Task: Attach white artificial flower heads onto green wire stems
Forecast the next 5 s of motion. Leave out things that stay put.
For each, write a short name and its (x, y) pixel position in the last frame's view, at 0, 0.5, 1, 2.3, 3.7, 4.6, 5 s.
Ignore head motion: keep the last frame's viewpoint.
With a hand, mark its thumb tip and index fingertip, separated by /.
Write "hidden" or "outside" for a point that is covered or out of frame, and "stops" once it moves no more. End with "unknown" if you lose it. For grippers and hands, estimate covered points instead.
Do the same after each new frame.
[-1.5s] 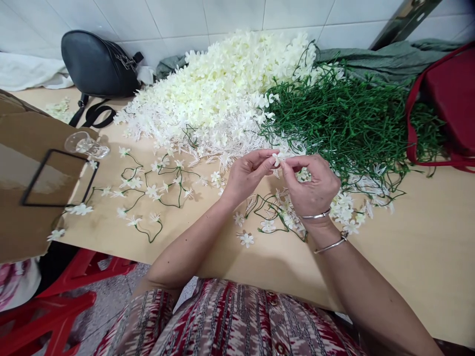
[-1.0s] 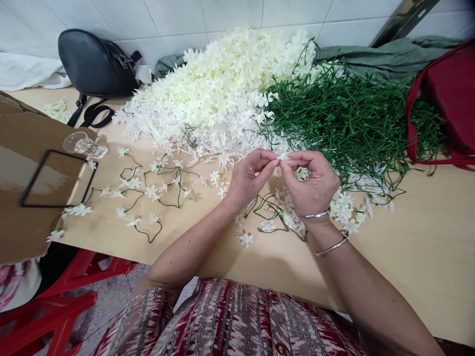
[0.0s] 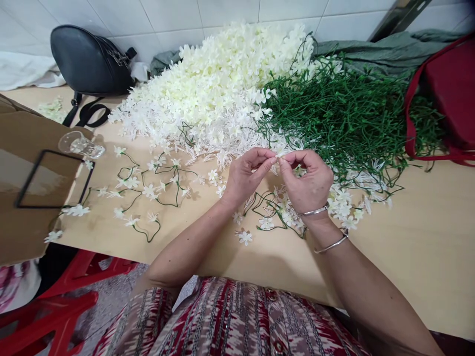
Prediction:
white flower head: (280, 155) (283, 160) (279, 167) (277, 164) (298, 153) (294, 154) (287, 157)
green wire stem: (260, 201) (260, 201) (260, 201) (260, 201) (260, 203) (266, 189) (258, 174)
left hand: (280, 161)/(274, 160) (281, 164)/(279, 163) (283, 166)/(279, 168) (280, 164)/(279, 162) (271, 196)/(266, 189) (258, 189)/(258, 194) (274, 160)/(272, 154)
right hand: (282, 160)/(283, 165) (277, 161)/(282, 161) (274, 163)/(281, 172) (278, 162)/(273, 160) (298, 147)/(303, 147) (295, 149)/(299, 149) (286, 156)/(295, 153)

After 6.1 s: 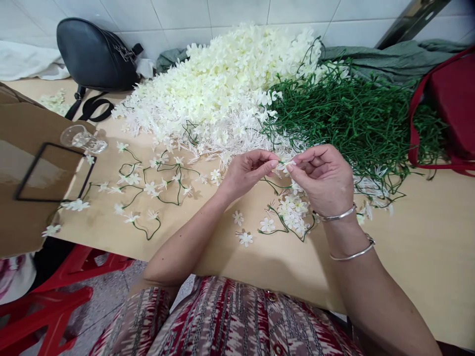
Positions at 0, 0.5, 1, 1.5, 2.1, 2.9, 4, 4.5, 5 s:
white flower head: (286, 164) (284, 168) (283, 165) (281, 164) (280, 164) (246, 149) hidden hidden hidden
green wire stem: (268, 178) (270, 183) (270, 181) (269, 181) (268, 180) (249, 176) hidden hidden hidden
white flower head: hidden hidden hidden hidden hidden hidden hidden (278, 171) (288, 162)
left hand: (284, 164)/(278, 166) (289, 165)/(279, 170) (287, 164)/(278, 169) (283, 164)/(274, 168) (281, 162)/(274, 169) (248, 136)/(257, 149) (279, 179)/(275, 177) (275, 157)/(264, 160) (278, 156)/(264, 163)
right hand: (283, 168)/(299, 161) (281, 167)/(291, 167) (281, 166)/(293, 167) (280, 166)/(283, 164) (279, 165)/(279, 169) (305, 155)/(296, 148) (296, 171)/(295, 174) (279, 173)/(280, 174) (288, 160)/(291, 158)

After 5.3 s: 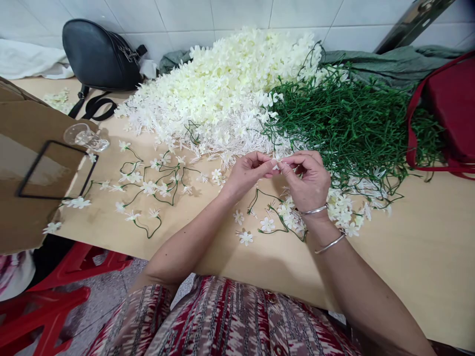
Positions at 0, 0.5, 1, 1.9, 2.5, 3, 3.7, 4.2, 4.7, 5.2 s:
white flower head: (277, 164) (273, 162) (281, 162) (302, 153) (303, 155) (302, 159) (300, 157) (314, 149) (277, 179) (275, 182)
green wire stem: (260, 192) (260, 192) (260, 192) (260, 192) hidden hidden (271, 203) (264, 187) (250, 195) (253, 203)
left hand: (285, 160)/(271, 166) (277, 159)/(273, 159) (282, 167)/(277, 161) (273, 189)/(273, 193) (276, 194)/(274, 197) (278, 194)/(271, 195) (278, 195)/(271, 195) (288, 168)/(279, 165) (266, 181)/(265, 180) (271, 185)/(268, 187)
right hand: (279, 161)/(280, 163) (277, 160)/(276, 164) (275, 162)/(278, 157) (297, 153)/(302, 154) (296, 155)/(299, 156) (294, 158)/(297, 158) (293, 157)/(297, 158) (305, 147)/(310, 148) (275, 180)/(272, 179) (272, 183)/(270, 185)

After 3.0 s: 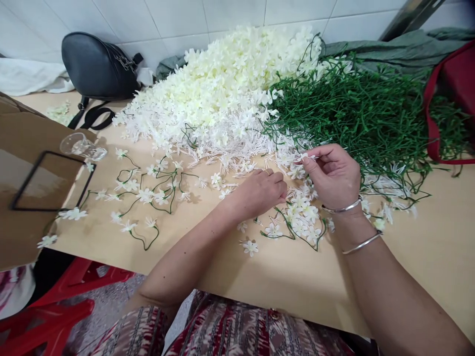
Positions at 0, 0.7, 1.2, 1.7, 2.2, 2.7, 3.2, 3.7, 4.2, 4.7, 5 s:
white flower head: (308, 157) (305, 155) (321, 144) (282, 180) (279, 184) (277, 187) (275, 188) (276, 182) (275, 188) (278, 190) hidden
green wire stem: hidden (276, 207) (266, 190) (252, 200) (255, 209) (256, 211) (256, 212) (257, 208) (256, 211) (256, 214) (269, 207)
left hand: (284, 197)/(276, 198) (283, 197)/(276, 198) (293, 168)/(283, 165) (269, 183)/(268, 182) (275, 187)/(272, 189) (273, 189)/(269, 192) (274, 190)/(269, 195) (274, 185)/(271, 188) (273, 189)/(270, 193) (274, 190)/(271, 195) (272, 196)/(275, 197)
right hand: (299, 157)/(303, 156) (298, 156)/(302, 156) (312, 143)/(317, 144) (279, 181)/(276, 181) (276, 185)/(274, 188) (272, 188)/(273, 191) (270, 188)/(273, 194) (278, 182)/(275, 181) (271, 188)/(277, 191) (276, 186)/(281, 182) (289, 164)/(285, 161)

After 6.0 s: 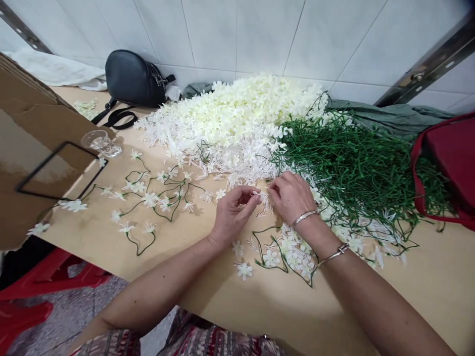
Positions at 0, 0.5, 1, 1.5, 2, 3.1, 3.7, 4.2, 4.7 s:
left hand: (261, 196)/(258, 196) (261, 189)/(254, 191) (264, 197)/(263, 194) (262, 194)/(260, 191) (268, 193)/(259, 193) (269, 194)/(264, 193) (263, 184)/(259, 187) (270, 191)/(265, 192) (269, 190)/(265, 191)
right hand: (270, 188)/(269, 192) (258, 198)/(266, 200) (257, 197)/(270, 189) (260, 194)/(264, 187) (259, 193)/(268, 191) (270, 192)/(268, 198) (266, 191)/(265, 195) (261, 193)/(267, 196) (268, 190)/(268, 194)

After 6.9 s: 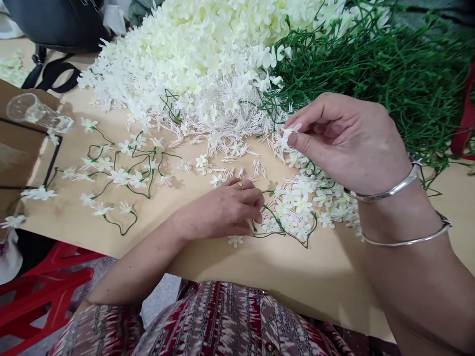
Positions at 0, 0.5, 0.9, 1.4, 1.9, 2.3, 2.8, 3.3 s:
green wire stem: (266, 194) (241, 156) (236, 157) (240, 160) (235, 160) (235, 160) (237, 155) (148, 176)
white flower head: (288, 134) (272, 152) (258, 155) (255, 159) (248, 162) (249, 164) (250, 161) (163, 158)
left hand: (258, 231)/(256, 227) (249, 158)/(246, 161) (246, 155)/(244, 162) (252, 161)/(244, 166) (248, 157)/(244, 165) (249, 158)/(246, 167) (253, 159)/(247, 165) (154, 115)/(189, 113)
right hand: (277, 139)/(292, 142) (260, 158)/(273, 154) (248, 161)/(259, 160) (247, 163)/(256, 161) (240, 165)/(251, 162) (241, 166)/(251, 164) (239, 166)/(251, 160) (263, 142)/(268, 143)

